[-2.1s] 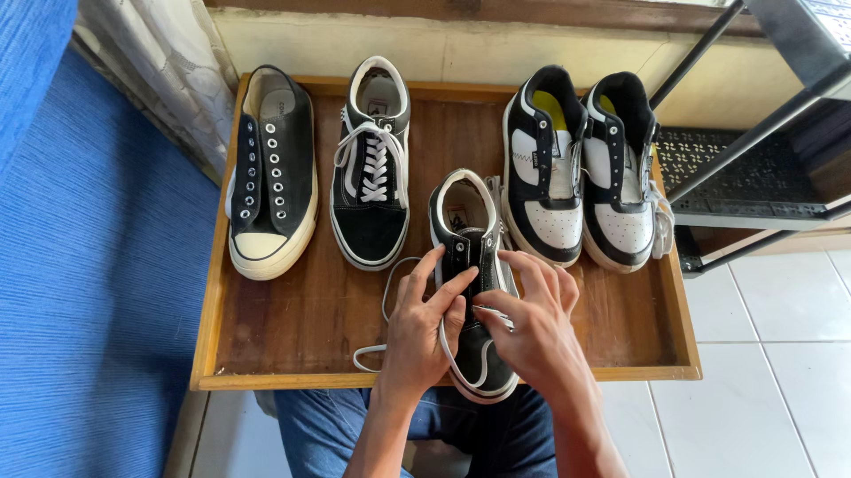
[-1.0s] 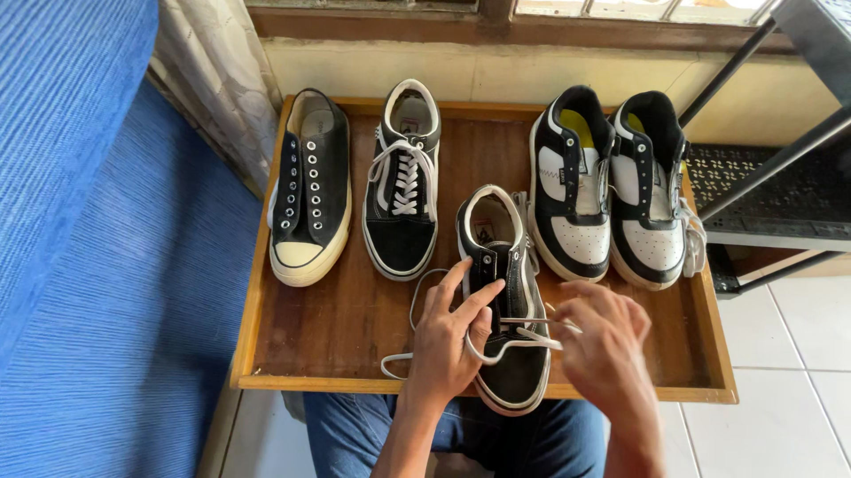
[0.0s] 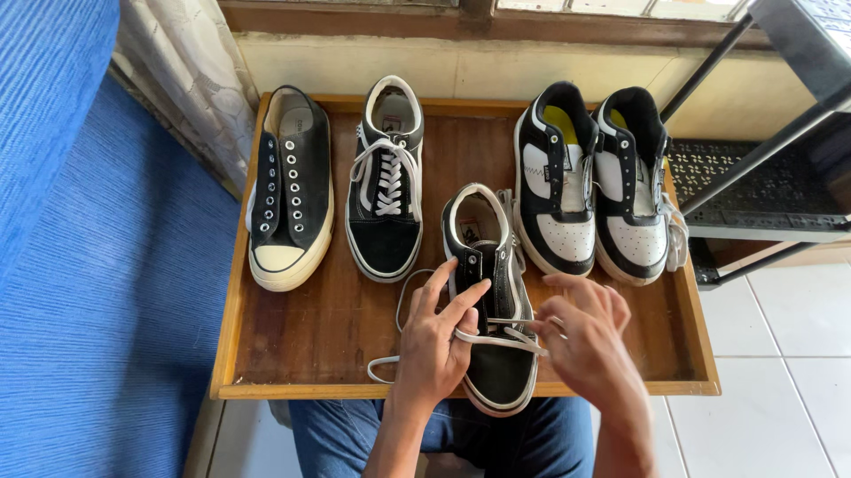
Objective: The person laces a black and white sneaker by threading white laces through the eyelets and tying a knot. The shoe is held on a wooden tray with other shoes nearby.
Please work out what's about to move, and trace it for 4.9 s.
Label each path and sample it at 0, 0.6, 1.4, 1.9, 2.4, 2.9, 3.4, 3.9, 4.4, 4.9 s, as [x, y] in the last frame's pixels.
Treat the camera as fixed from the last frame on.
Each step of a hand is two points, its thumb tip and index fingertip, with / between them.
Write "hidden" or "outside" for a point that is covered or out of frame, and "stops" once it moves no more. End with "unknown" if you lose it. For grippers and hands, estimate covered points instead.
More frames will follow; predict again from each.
white shoelace: [499, 337] [493, 338] [501, 332] [475, 360] [471, 358] [492, 324] stops
right hand: [532, 322]/[541, 329] [502, 328]/[516, 314] [534, 323]/[540, 313] [494, 322]/[491, 316] [488, 323]/[488, 311] [550, 322]/[548, 319] [503, 322]/[514, 308] [518, 310]/[524, 312] [537, 305]/[540, 305] [506, 316]/[513, 305]

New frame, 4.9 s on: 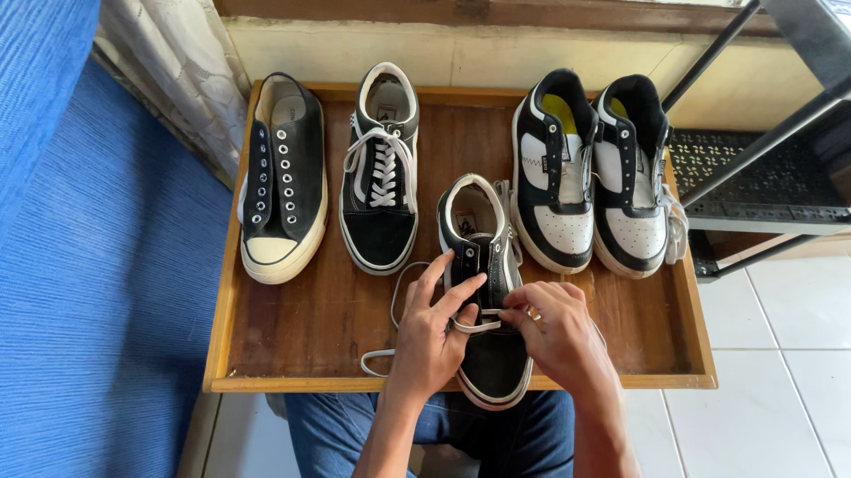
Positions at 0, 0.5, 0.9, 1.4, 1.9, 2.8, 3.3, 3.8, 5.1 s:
white shoelace: [489, 319] [490, 319] [492, 316] [491, 315] [491, 312] [488, 309] [492, 319] [498, 327] [523, 319]
left hand: [480, 306]/[482, 275] [466, 334]/[482, 279] [467, 333]/[482, 279] [468, 332]/[481, 279] [469, 332]/[471, 274] [487, 351]/[488, 330] [481, 332]/[486, 321] [503, 352]/[500, 321] [536, 353]/[531, 332]
right hand: [506, 313]/[513, 302] [516, 312]/[521, 301] [556, 312]/[559, 300] [557, 297]/[559, 287] [532, 263]/[535, 250] [477, 347]/[477, 323] [505, 335]/[509, 320] [519, 331]/[517, 324] [550, 334]/[541, 328]

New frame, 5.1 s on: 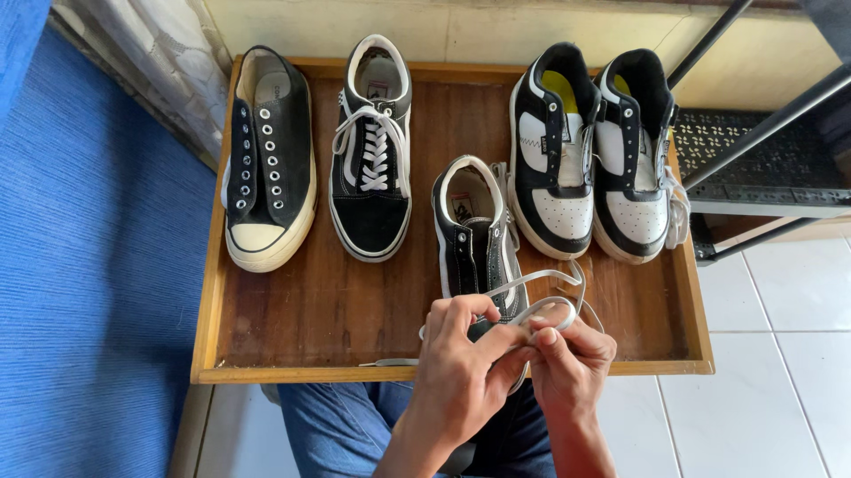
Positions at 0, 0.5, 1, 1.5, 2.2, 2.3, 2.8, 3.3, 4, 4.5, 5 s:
white shoelace: [519, 315] [497, 322] [529, 319] [499, 327] [497, 327] [499, 335] [493, 310] [506, 293] [508, 292] [507, 300] [489, 300]
left hand: [532, 351]/[528, 329] [447, 351]/[438, 346] [531, 349]/[532, 326] [459, 354]/[453, 354] [430, 363]/[426, 370] [422, 387]/[416, 392] [402, 465]/[397, 444] [494, 313]/[491, 306] [494, 308]/[487, 313] [497, 309]/[492, 287] [458, 311]/[450, 319]
right hand: [547, 329]/[538, 322] [643, 297]/[620, 290] [568, 332]/[551, 324] [627, 290]/[602, 281] [613, 284]/[619, 264] [603, 282]/[613, 263] [631, 271]/[638, 263] [525, 303]/[529, 295] [520, 302]/[527, 300] stops

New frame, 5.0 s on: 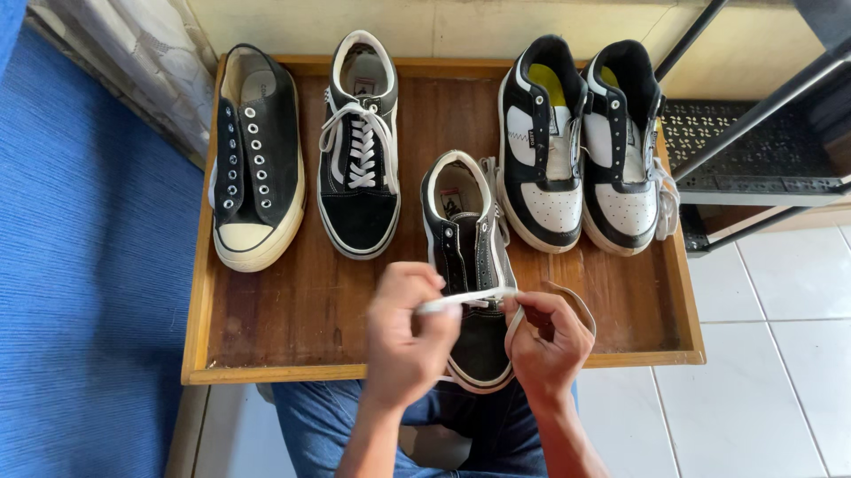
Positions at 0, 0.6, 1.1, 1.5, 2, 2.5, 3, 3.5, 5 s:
white shoelace: [479, 296] [483, 290] [489, 293] [459, 302] [500, 302] [498, 305] [506, 314] [479, 301] [485, 305]
left hand: [446, 308]/[439, 315] [462, 306]/[466, 285] [472, 302]/[473, 298] [385, 299]/[385, 307] [475, 297]/[466, 287] [474, 300]/[484, 287] [480, 310]/[483, 298] [468, 296]/[467, 294] [472, 316]/[470, 316]
right hand: [515, 303]/[517, 298] [514, 298]/[521, 296] [514, 297]/[523, 297] [516, 296]/[522, 295] [513, 294]/[520, 294] [517, 296]/[522, 295] [504, 294]/[512, 292] [509, 296]/[510, 283] [519, 285]/[510, 281]

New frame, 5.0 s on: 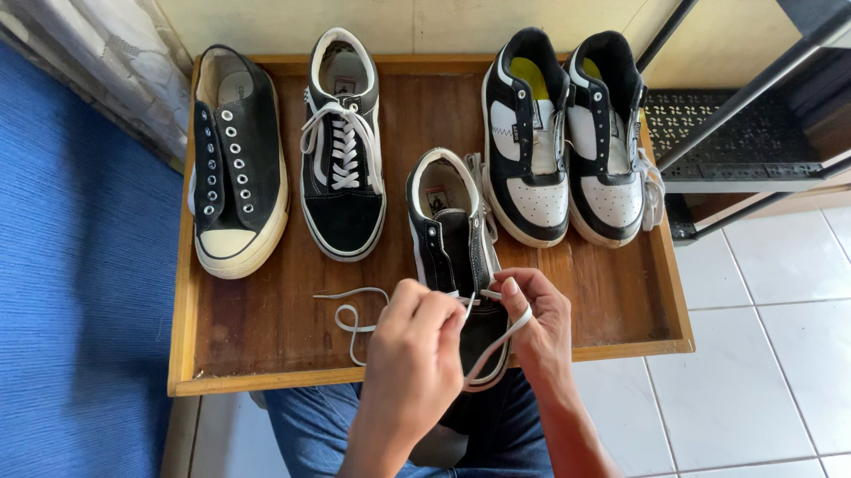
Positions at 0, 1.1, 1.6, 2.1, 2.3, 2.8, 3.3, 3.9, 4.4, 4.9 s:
white shoelace: [473, 303] [487, 320] [486, 320] [472, 311] [469, 310] [464, 313] [438, 323] [412, 299] [404, 306] [400, 306]
left hand: [460, 316]/[458, 315] [467, 300]/[461, 295] [459, 298]/[457, 297] [463, 347]/[461, 345] [455, 370]/[450, 370] [467, 440]/[449, 438] [347, 400]/[347, 396] [323, 297]/[313, 307] [349, 313]/[336, 319] [346, 313]/[333, 320]
right hand: [507, 281]/[499, 278] [503, 282]/[497, 279] [502, 283]/[496, 278] [497, 284]/[494, 279] [496, 286]/[494, 279] [497, 303]/[495, 281] [491, 298]/[494, 281] [492, 285]/[490, 268] [485, 282]/[467, 271] [451, 274]/[433, 259]

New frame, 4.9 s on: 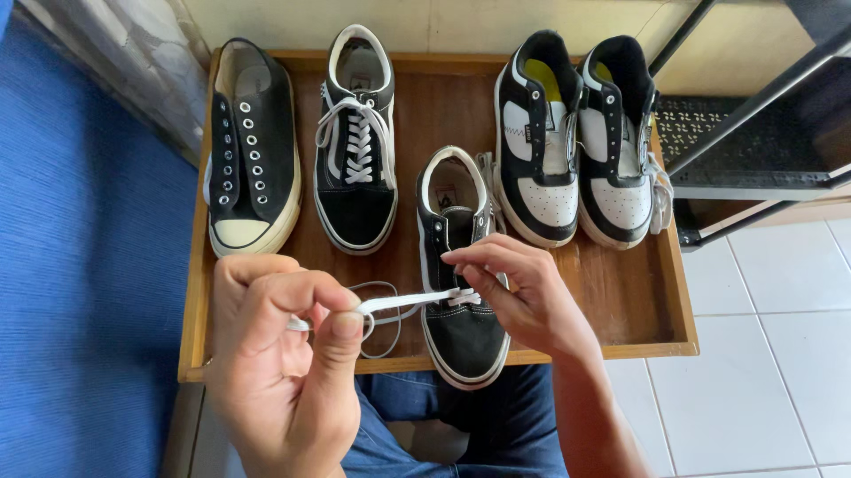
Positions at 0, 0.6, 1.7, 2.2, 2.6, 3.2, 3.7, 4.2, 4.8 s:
white shoelace: [419, 299] [483, 300] [476, 315] [464, 306] [454, 301] stops
left hand: [366, 303]/[352, 310] [464, 291]/[457, 290] [442, 301]/[438, 265] [459, 315]/[458, 303] [433, 299]/[431, 284] [442, 299]/[439, 292] [438, 286]/[439, 277] [441, 283]/[439, 275] [441, 282]/[443, 270]
right hand: [464, 270]/[447, 255] [581, 260]/[556, 267] [465, 315]/[468, 297] [453, 330]/[448, 312] [473, 288]/[472, 272] [467, 290]/[462, 273] [463, 290]/[459, 271] [462, 292]/[458, 274] [473, 288]/[467, 272]

